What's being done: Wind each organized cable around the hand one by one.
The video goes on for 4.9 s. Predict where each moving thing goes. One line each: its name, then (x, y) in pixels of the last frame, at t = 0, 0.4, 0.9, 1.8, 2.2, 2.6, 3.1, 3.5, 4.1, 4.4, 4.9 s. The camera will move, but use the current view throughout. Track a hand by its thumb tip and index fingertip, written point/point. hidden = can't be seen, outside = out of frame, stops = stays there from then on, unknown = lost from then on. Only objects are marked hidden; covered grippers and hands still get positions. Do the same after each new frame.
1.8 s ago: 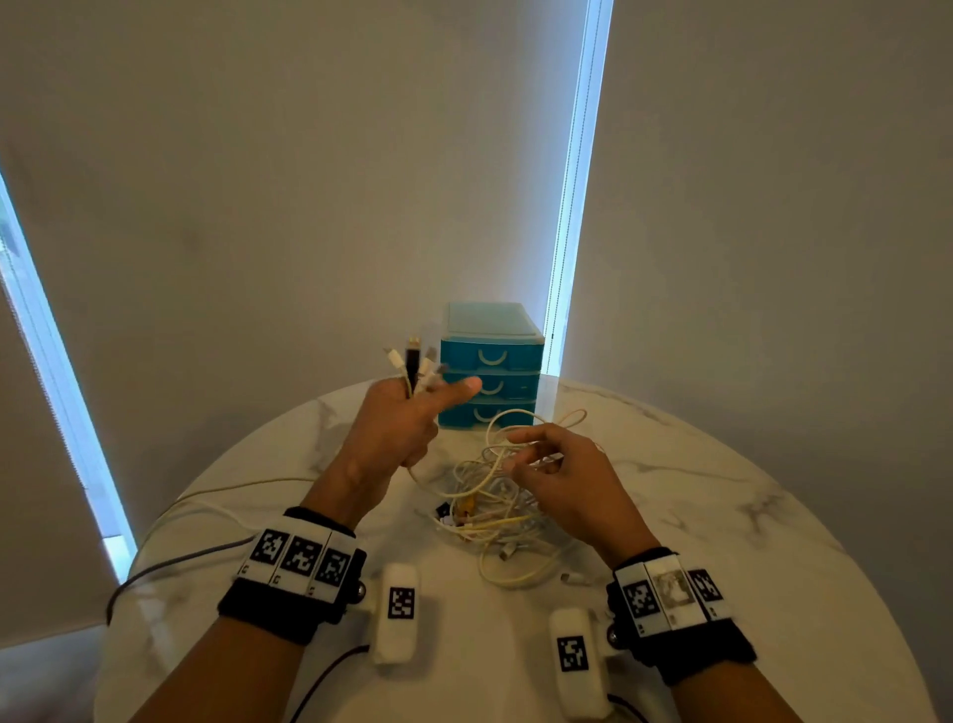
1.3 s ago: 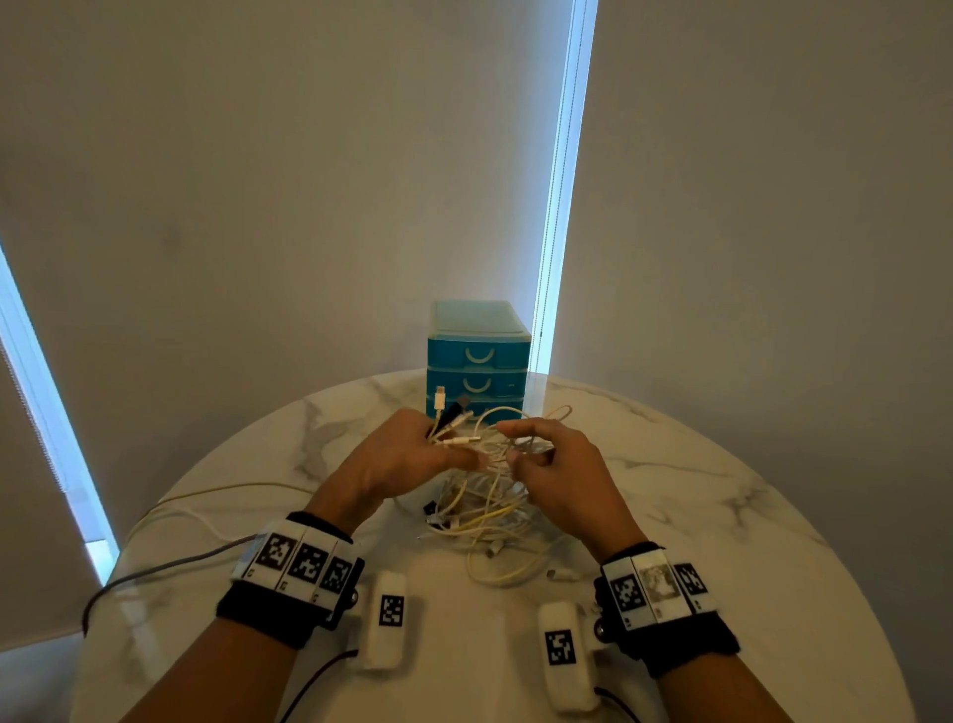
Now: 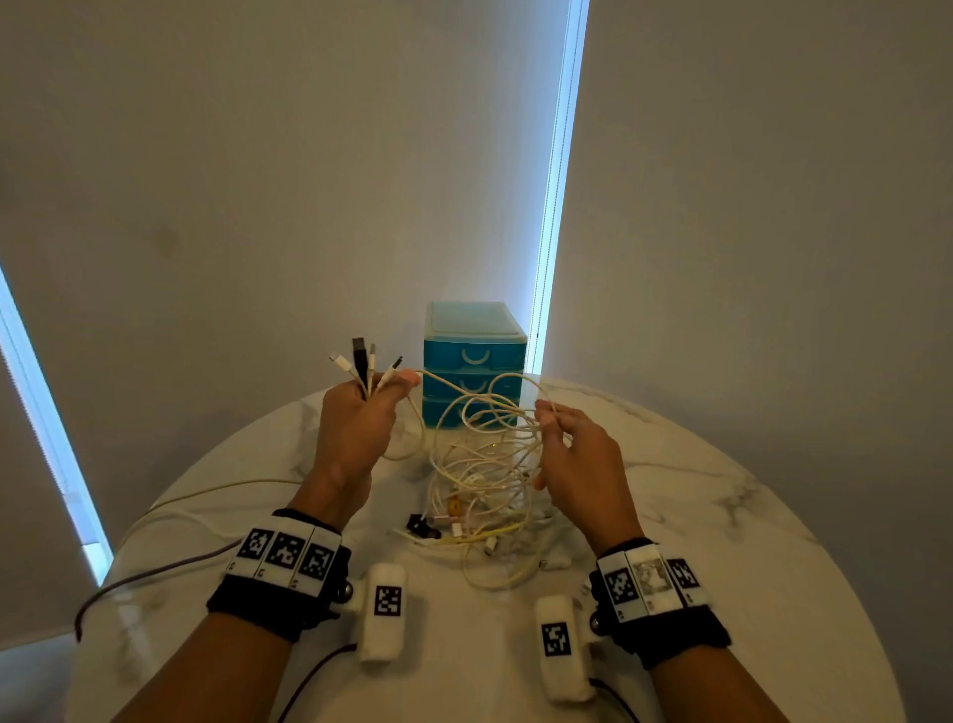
bunch of black and white cables with plugs: (365, 374) (355, 371) (379, 372) (445, 430) (454, 425) (437, 405) (429, 404) (445, 411) (426, 399) (433, 401) (419, 397)
tangled pile of white cables: (484, 480) (490, 480) (485, 480) (493, 500) (488, 504) (480, 501) (475, 504) (480, 507) (483, 503) (489, 500) (490, 488)
left hand: (407, 373)/(409, 386) (395, 358)/(401, 365) (423, 368)/(426, 370) (480, 451)/(473, 467) (484, 439)/(498, 430) (470, 404)/(459, 437) (468, 418)/(470, 422) (492, 436)/(488, 433) (483, 427)/(457, 397) (476, 411)/(466, 402) (451, 403)/(443, 419)
right hand: (547, 410)/(531, 405) (564, 414)/(562, 409) (552, 393)/(559, 393) (531, 435)/(545, 441) (514, 444)/(531, 445) (499, 476)/(520, 473) (484, 470)/(499, 457) (501, 421)/(493, 443) (500, 426)/(495, 431) (513, 412)/(508, 423) (555, 397)/(547, 406)

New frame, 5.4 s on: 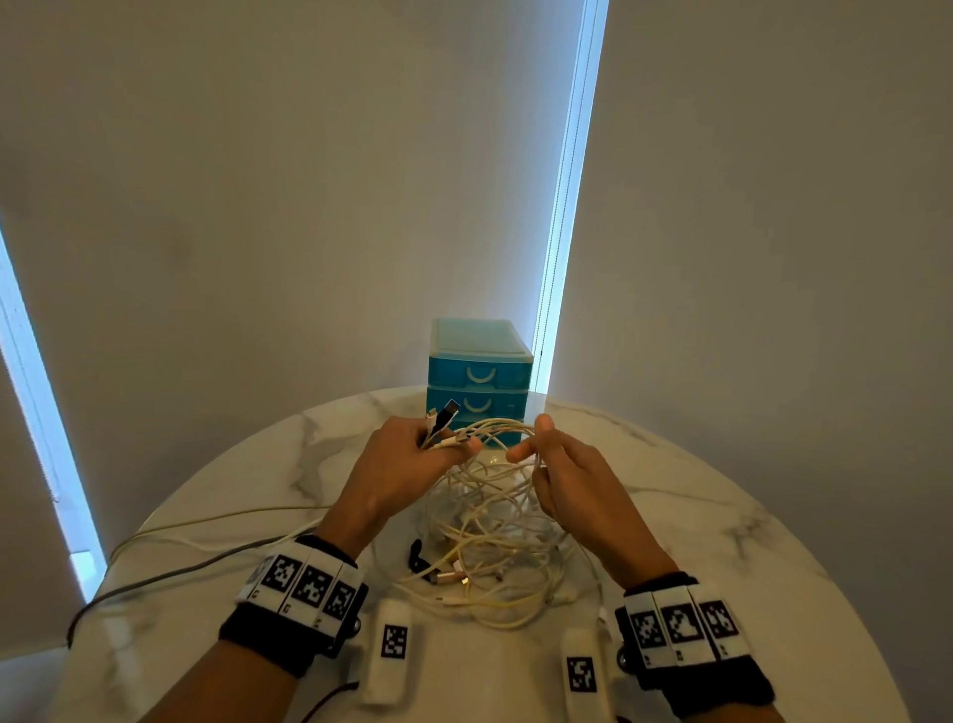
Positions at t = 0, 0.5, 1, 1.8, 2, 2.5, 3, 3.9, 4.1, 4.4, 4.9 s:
bunch of black and white cables with plugs: (441, 428) (434, 427) (439, 428) (432, 420) (435, 420) (456, 437) (437, 425) (458, 435) (426, 422) (452, 440) (457, 450)
tangled pile of white cables: (494, 525) (497, 517) (498, 532) (503, 518) (503, 519) (502, 533) (514, 513) (510, 535) (513, 523) (511, 531) (514, 533)
single white cable: hidden (582, 372) (583, 400) (585, 436) (570, 455) (578, 424) (587, 391) (581, 416) (580, 421) (565, 430) (574, 415)
left hand: (475, 436)/(459, 462) (467, 437)/(439, 470) (476, 430)/(466, 447) (469, 424)/(466, 436) (473, 424)/(468, 439) (491, 456)/(465, 481) (467, 437)/(461, 463) (492, 447)/(464, 476) (464, 416)/(459, 458) (493, 458)/(445, 485) (505, 467)/(474, 491)
right hand: (550, 415)/(512, 460) (611, 383)/(559, 395) (524, 433)/(499, 466) (593, 411)/(552, 440) (576, 452)/(538, 454) (537, 440)/(526, 458) (589, 393)/(578, 386) (525, 450)/(527, 459) (553, 416)/(542, 423) (534, 422)/(528, 423) (546, 410)/(542, 408)

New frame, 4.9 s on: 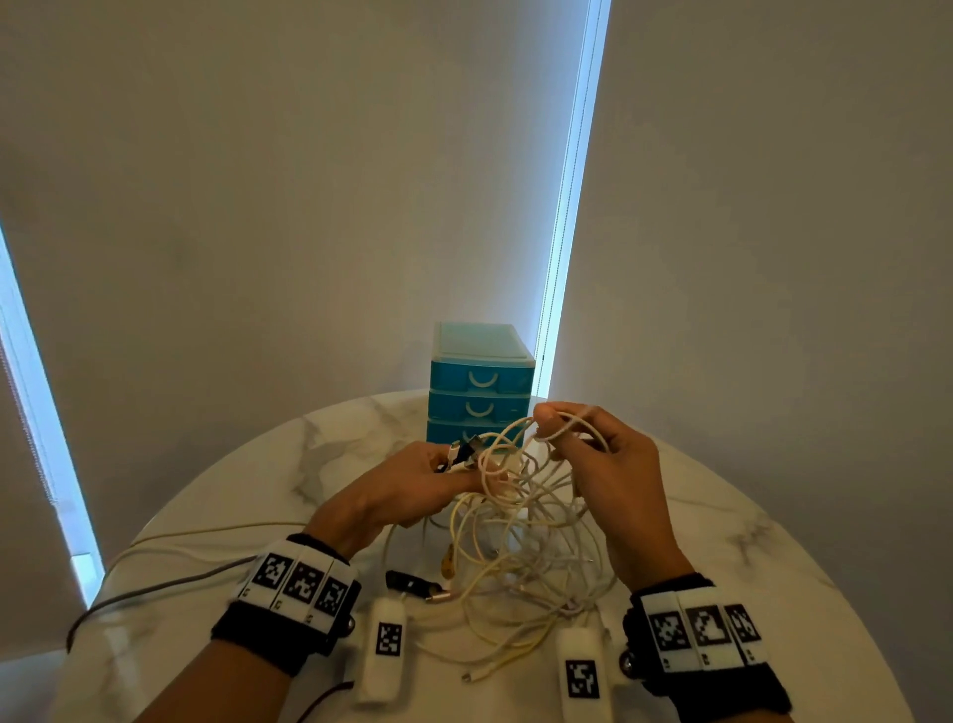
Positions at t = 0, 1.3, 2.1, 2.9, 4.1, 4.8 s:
bunch of black and white cables with plugs: (459, 455) (440, 423) (461, 439) (434, 427) (455, 435) (444, 418)
tangled pile of white cables: (517, 540) (493, 511) (493, 530) (498, 516) (487, 528) (486, 519)
single white cable: (578, 420) (583, 439) (564, 438) (600, 409) (563, 414) (552, 394)
left hand: (507, 473)/(476, 496) (483, 428)/(482, 430) (506, 463)/(503, 446) (472, 454)/(448, 428) (504, 448)/(501, 440) (477, 412)/(472, 409)
right hand: (549, 415)/(545, 413) (550, 428)/(543, 428) (525, 435)/(520, 421) (599, 408)/(591, 399) (572, 412)/(545, 405) (545, 422)/(545, 398)

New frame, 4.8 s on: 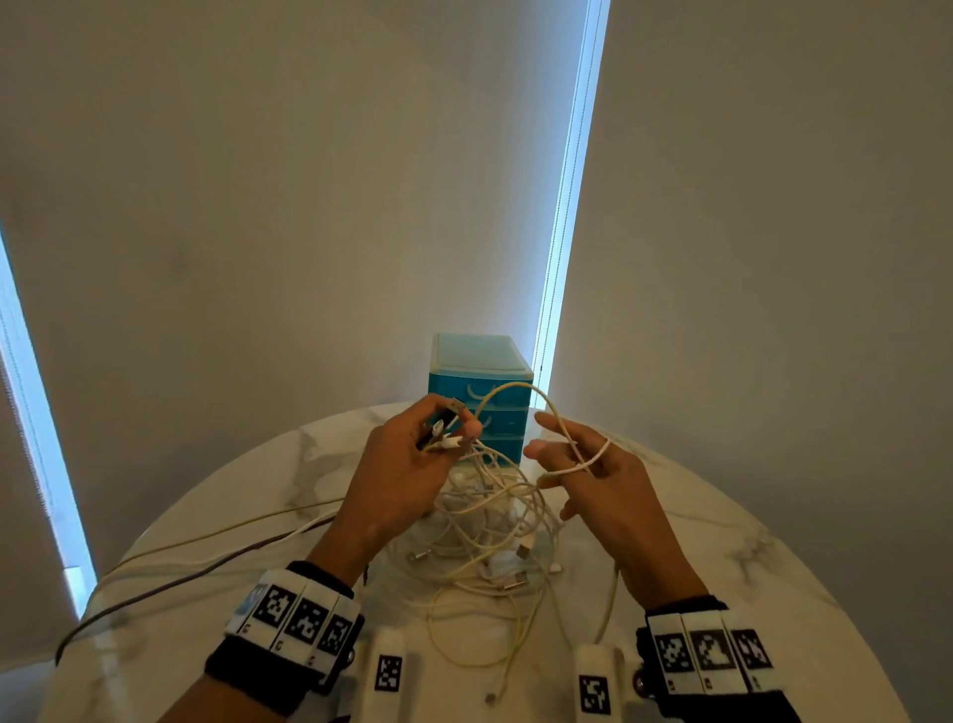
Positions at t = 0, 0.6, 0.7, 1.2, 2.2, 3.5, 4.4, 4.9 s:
bunch of black and white cables with plugs: (442, 432) (454, 456) (452, 449) (452, 453) (389, 406) (498, 474) (355, 408) (419, 400)
tangled pile of white cables: (484, 537) (489, 545) (490, 546) (487, 544) (471, 539) (488, 565) (464, 533) (464, 533)
single white cable: (551, 408) (577, 431) (575, 456) (572, 466) (572, 387) (570, 472) (544, 411) (526, 392)
left hand: (475, 427)/(470, 423) (496, 468)/(496, 454) (493, 457)/(494, 445) (483, 478)/(495, 460) (435, 401)/(431, 409) (554, 506)/(551, 471) (392, 406)/(358, 406) (435, 395)/(445, 424)
right hand: (544, 437)/(544, 412) (552, 427)/(560, 420) (564, 425)/(560, 419) (563, 442)/(542, 428) (540, 451)/(550, 445) (532, 459)/(529, 455) (629, 402)/(575, 407) (541, 421)/(524, 419)

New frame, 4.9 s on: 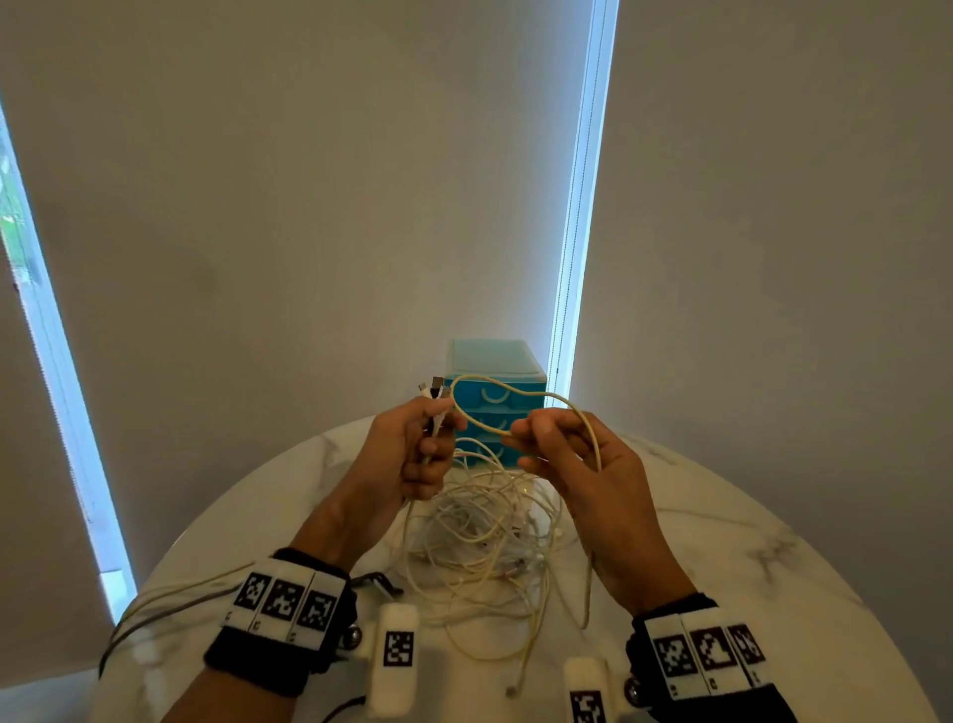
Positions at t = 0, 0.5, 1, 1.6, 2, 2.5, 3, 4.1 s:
bunch of black and white cables with plugs: (433, 405) (405, 400) (412, 403) (435, 397) (452, 405) (408, 381) (331, 362) (422, 411)
single white cable: (536, 395) (521, 417) (489, 466) (561, 389) (508, 450) (422, 455) (558, 438) (578, 328)
left hand: (448, 400)/(459, 427) (450, 394)/(440, 416) (461, 400)/(447, 427) (463, 412)/(432, 441) (450, 414)/(475, 427) (420, 373)/(452, 399) (339, 338)/(369, 380) (476, 424)/(474, 433)
right hand: (550, 423)/(535, 421) (548, 446)/(568, 402) (493, 489)/(482, 448) (630, 395)/(615, 387) (509, 438)/(495, 449) (542, 455)/(534, 430) (581, 448)/(580, 435) (586, 420)/(579, 415)

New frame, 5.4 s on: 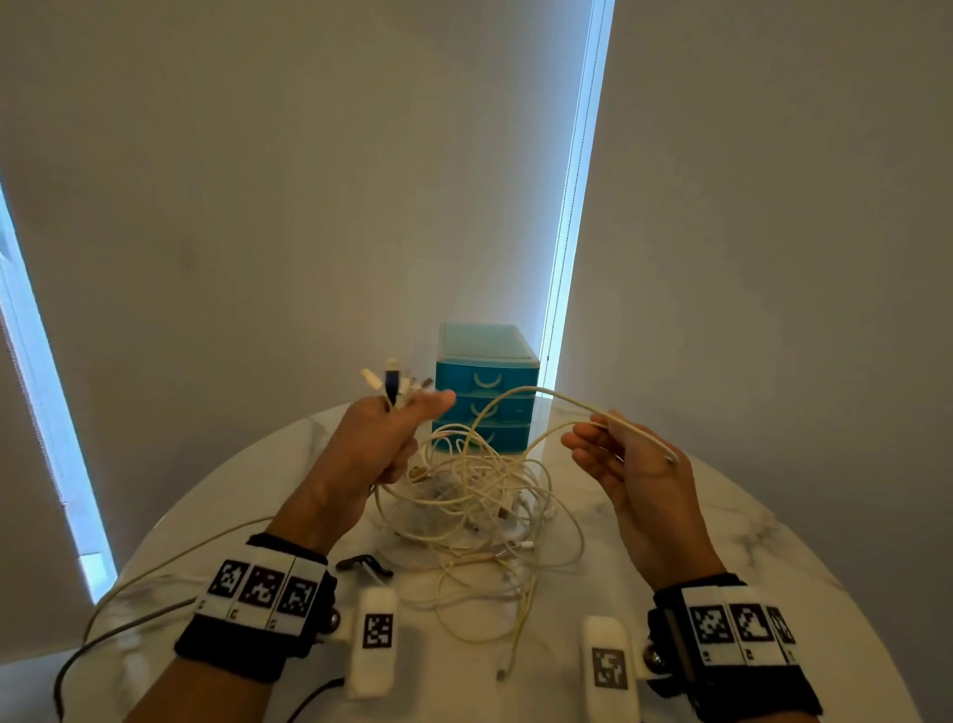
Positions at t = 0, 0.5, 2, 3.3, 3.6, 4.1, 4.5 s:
bunch of black and white cables with plugs: (393, 389) (397, 389) (340, 386) (98, 107) (202, 142) outside outside
single white cable: (573, 402) (569, 462) (532, 443) (449, 313) (484, 327) (427, 314) (111, 278)
left hand: (447, 397)/(435, 419) (448, 387)/(453, 406) (274, 329)/(347, 374) (166, 96)/(145, 140) (287, 135)/(224, 187) (108, 71)/(41, 155) outside
right hand: (617, 413)/(590, 417) (507, 475)/(517, 442) (543, 448)/(538, 432) (545, 424)/(548, 429) (616, 302)/(624, 292) (602, 277)/(608, 261) (222, 205)/(232, 174)

